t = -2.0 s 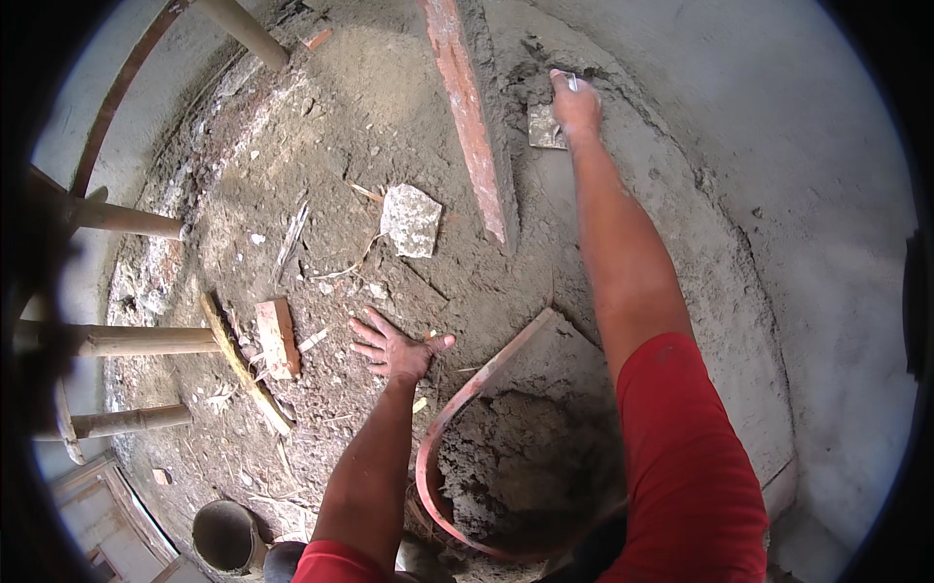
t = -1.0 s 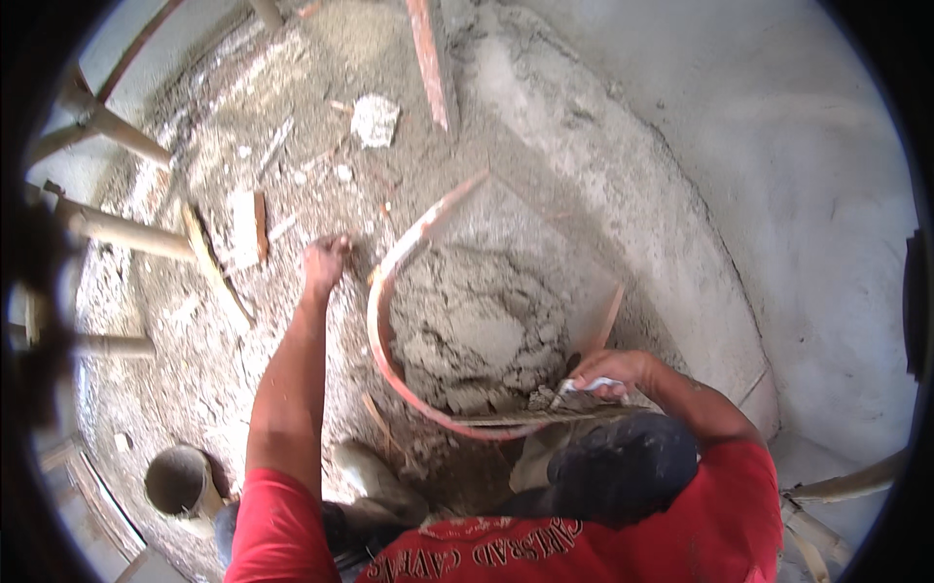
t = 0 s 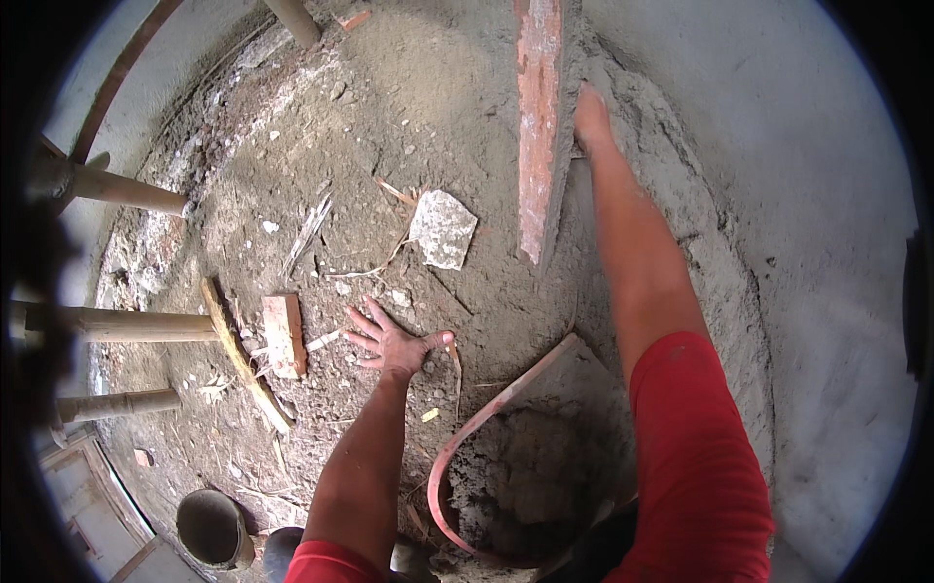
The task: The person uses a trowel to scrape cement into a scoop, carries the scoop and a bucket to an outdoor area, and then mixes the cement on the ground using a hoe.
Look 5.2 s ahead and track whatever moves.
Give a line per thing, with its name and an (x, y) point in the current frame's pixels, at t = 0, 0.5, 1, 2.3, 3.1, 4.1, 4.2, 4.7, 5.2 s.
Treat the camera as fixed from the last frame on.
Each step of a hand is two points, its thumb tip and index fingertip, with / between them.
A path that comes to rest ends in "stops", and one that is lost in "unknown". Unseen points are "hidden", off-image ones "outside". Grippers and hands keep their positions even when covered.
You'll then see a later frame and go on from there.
metal trowel with white handle: (578, 146) (654, 207) (624, 512) (651, 452) (678, 482) stops
red plastic scoop: (537, 459) (537, 459) (537, 459) (529, 449) (557, 434) (295, 507) stops
left hand: (446, 338)/(357, 302) (441, 334)/(356, 299) (397, 348)/(389, 337) (467, 403)/(454, 377) (493, 404)/(484, 390) (266, 561)/(282, 561) (257, 567)/(259, 572) (214, 549)/(218, 550) (211, 540)/(216, 544)
right hand: (548, 83)/(561, 89) (681, 174)/(684, 178) (638, 508)/(622, 496) (625, 478)/(638, 463) (642, 452)/(630, 453) (268, 463)/(284, 451) (291, 441)/(306, 422) (376, 432)/(353, 395) (360, 421)/(354, 391)

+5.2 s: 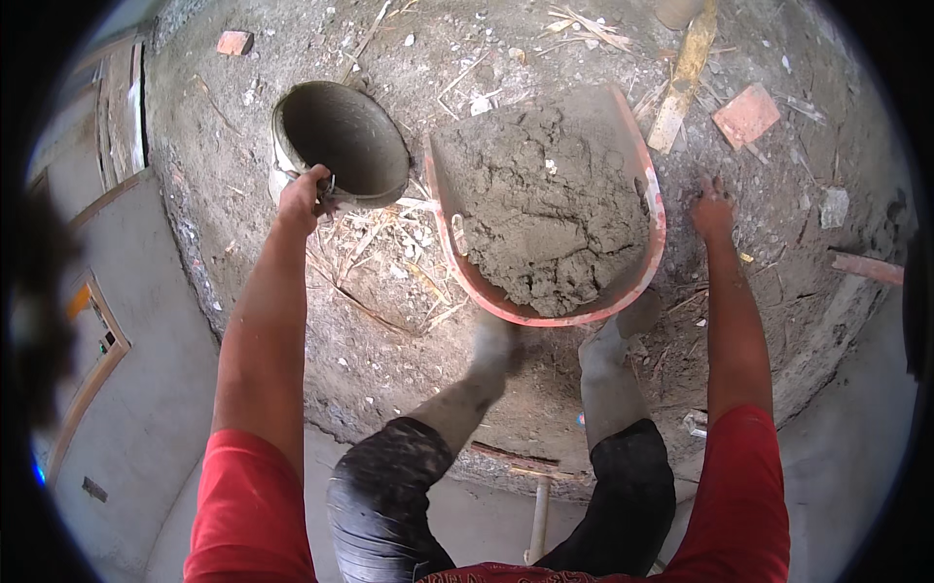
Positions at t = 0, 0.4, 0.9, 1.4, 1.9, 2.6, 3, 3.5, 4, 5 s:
red plastic scoop: (546, 204) (546, 204) (546, 204) (546, 204) (523, 163) (473, 242) (143, 284) (45, 290) hidden hidden
cement-coated bucket: (339, 146) (321, 140) (359, 124) (554, 230) (588, 272) (527, 385) (218, 382) (49, 317) (34, 236) hidden
left hand: (329, 168)/(329, 177) (271, 157)/(262, 157) (275, 158)/(262, 134) (534, 367)/(556, 353) (450, 248)/(451, 250) (414, 338)/(417, 348) (174, 425)/(191, 395) (65, 369)/(79, 360) (49, 277)/(56, 266) unknown
right hand: (695, 202)/(709, 181) (644, 355)/(653, 347) (559, 163)/(569, 153) (675, 130)/(689, 148) (643, 192)/(662, 204) (566, 317)/(581, 321) (158, 318)/(200, 300) unknown

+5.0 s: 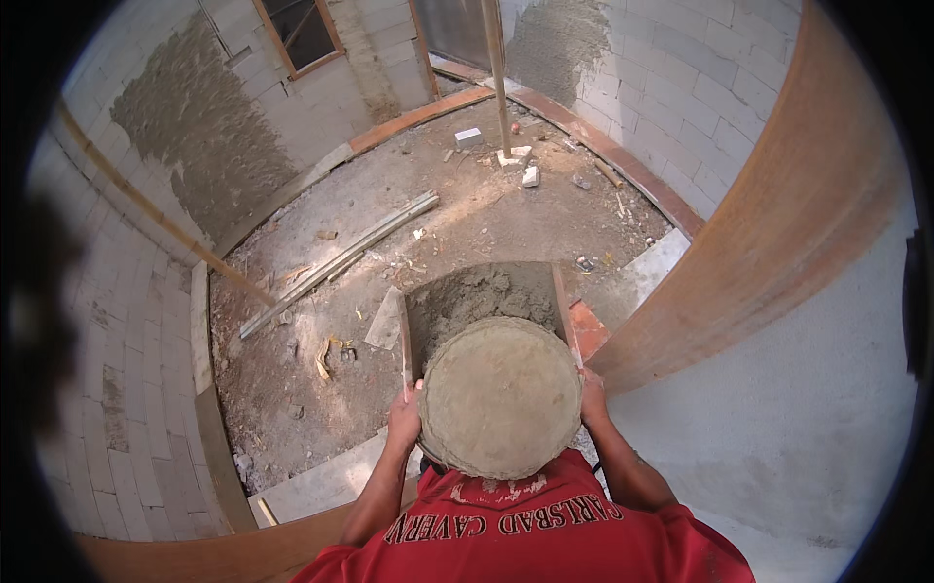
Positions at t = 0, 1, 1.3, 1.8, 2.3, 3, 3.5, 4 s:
red plastic scoop: (486, 303) (435, 122) (430, 85) (446, 64) (459, 45) (463, 31) (454, 25) (432, 32)
cement-coated bucket: (499, 396) (433, 151) (433, 107) (449, 75) (460, 49) (470, 33) (462, 27) (443, 35)
left hand: (420, 385)/(425, 386) (391, 146)/(396, 156) (397, 105)/(400, 114) (414, 74)/(417, 82) (432, 46)/(434, 52) (448, 34)/(449, 40) (440, 29)/(441, 34) (426, 33)/(426, 39)
right hand: (569, 360)/(565, 370) (473, 149)/(477, 156) (470, 96)/(471, 110) (470, 75)/(473, 79) (480, 53)/(481, 56) (485, 33)/(488, 35) (477, 27)/(478, 30) (460, 33)/(460, 37)

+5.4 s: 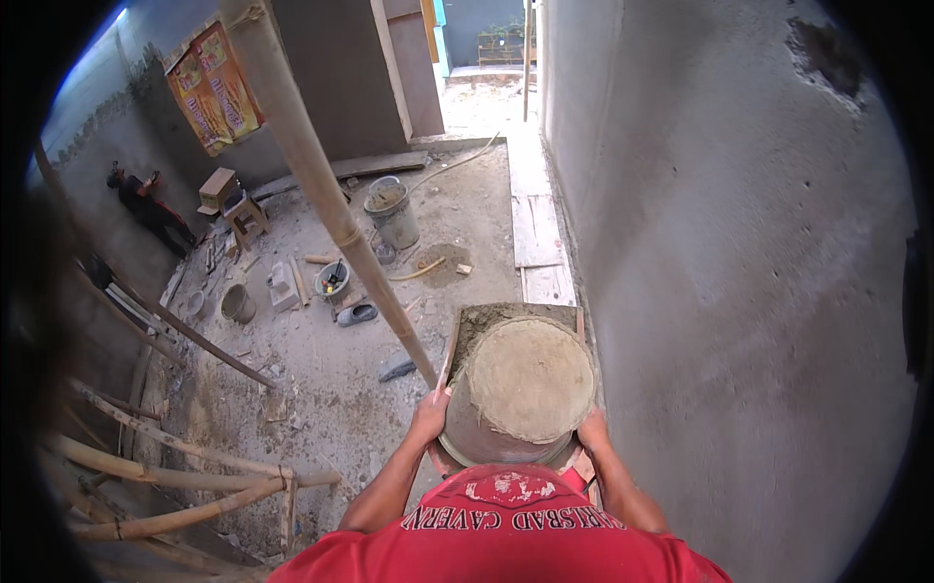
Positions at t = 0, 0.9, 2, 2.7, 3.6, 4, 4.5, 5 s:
red plastic scoop: (511, 319) (489, 156) (450, 82) (473, 60) (481, 56) (501, 55) (542, 54) (583, 61)
cement-coated bucket: (521, 394) (502, 189) (456, 100) (469, 74) (475, 67) (492, 64) (530, 62) (565, 64)
left hand: (448, 390)/(448, 389) (453, 181)/(452, 191) (427, 97)/(428, 103) (449, 70)/(450, 76) (459, 62)/(461, 66) (478, 58)/(480, 62) (518, 52)/(519, 57) (563, 54)/(564, 58)
right hand: (581, 406)/(576, 406) (539, 196)/(539, 202) (480, 100)/(481, 107) (491, 76)/(490, 83) (492, 69)/(492, 74) (507, 69)/(506, 73) (538, 68)/(538, 71) (566, 72)/(565, 75)

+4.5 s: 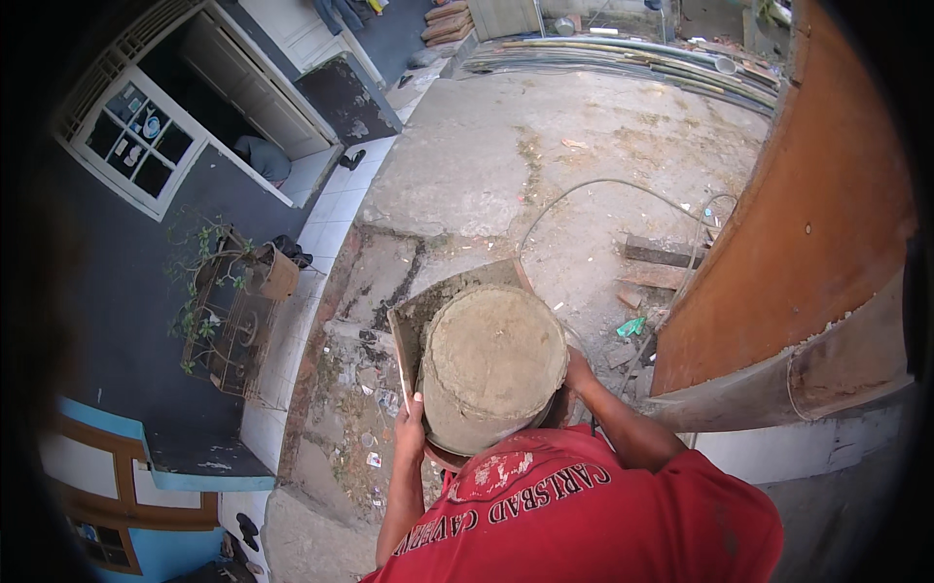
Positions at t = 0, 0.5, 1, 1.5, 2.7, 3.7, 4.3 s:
red plastic scoop: (455, 289) (529, 163) (585, 105) (661, 80) (800, 119) (864, 157) (879, 191)
cement-coated bucket: (492, 366) (521, 231) (567, 138) (642, 104) (783, 134) (851, 165) (896, 220)
left hand: (416, 396)/(423, 394) (454, 204)/(461, 213) (524, 126)/(529, 135) (609, 82)/(612, 89) (768, 100)/(768, 106) (845, 138)/(844, 144) (882, 180)/(881, 182)
right hand: (552, 350)/(547, 352) (578, 251)/(571, 258) (604, 157)/(602, 171) (662, 122)/(661, 132) (782, 142)/(788, 146) (854, 174)/(857, 177) (889, 216)/(884, 215)

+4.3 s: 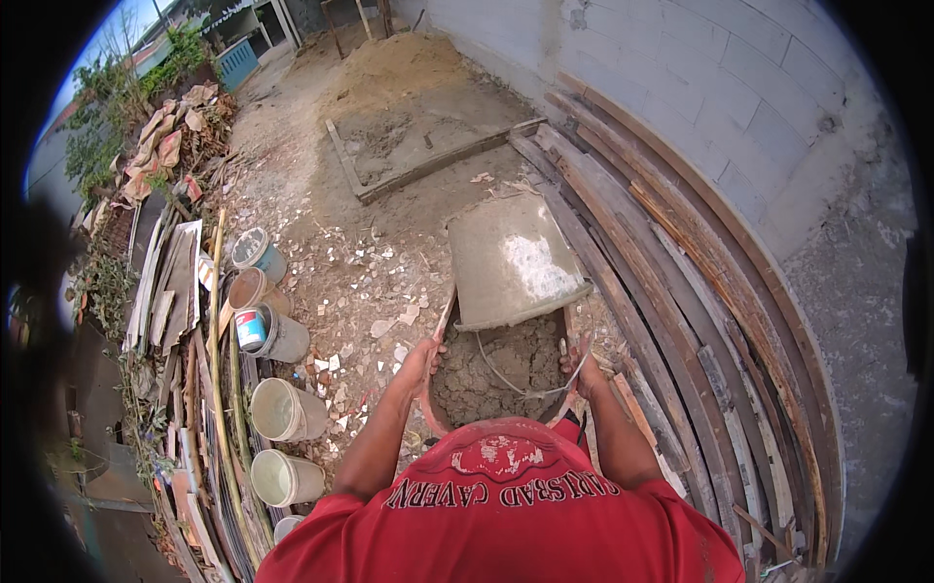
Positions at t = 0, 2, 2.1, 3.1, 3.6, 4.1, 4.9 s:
red plastic scoop: (499, 372) (403, 163) (408, 163) (414, 170) (402, 154) (413, 142) (493, 141)
cement-coated bucket: (517, 262) (451, 176) stops
hoe with wooden handle: (363, 19) (363, 19) (363, 19) (363, 19) (363, 19) (363, 19) (416, 102)
left hand: (436, 340)/(443, 345) (365, 152)/(371, 153) (371, 153)/(377, 154) (391, 177)/(390, 184) (380, 151)/(380, 154) (379, 134)/(379, 138) (403, 100)/(400, 101)
right hand: (587, 334)/(566, 349) (423, 131)/(429, 138) (428, 134)/(434, 141) (437, 159)/(440, 162) (421, 131)/(421, 131) (431, 123)/(433, 124) (480, 162)/(489, 169)

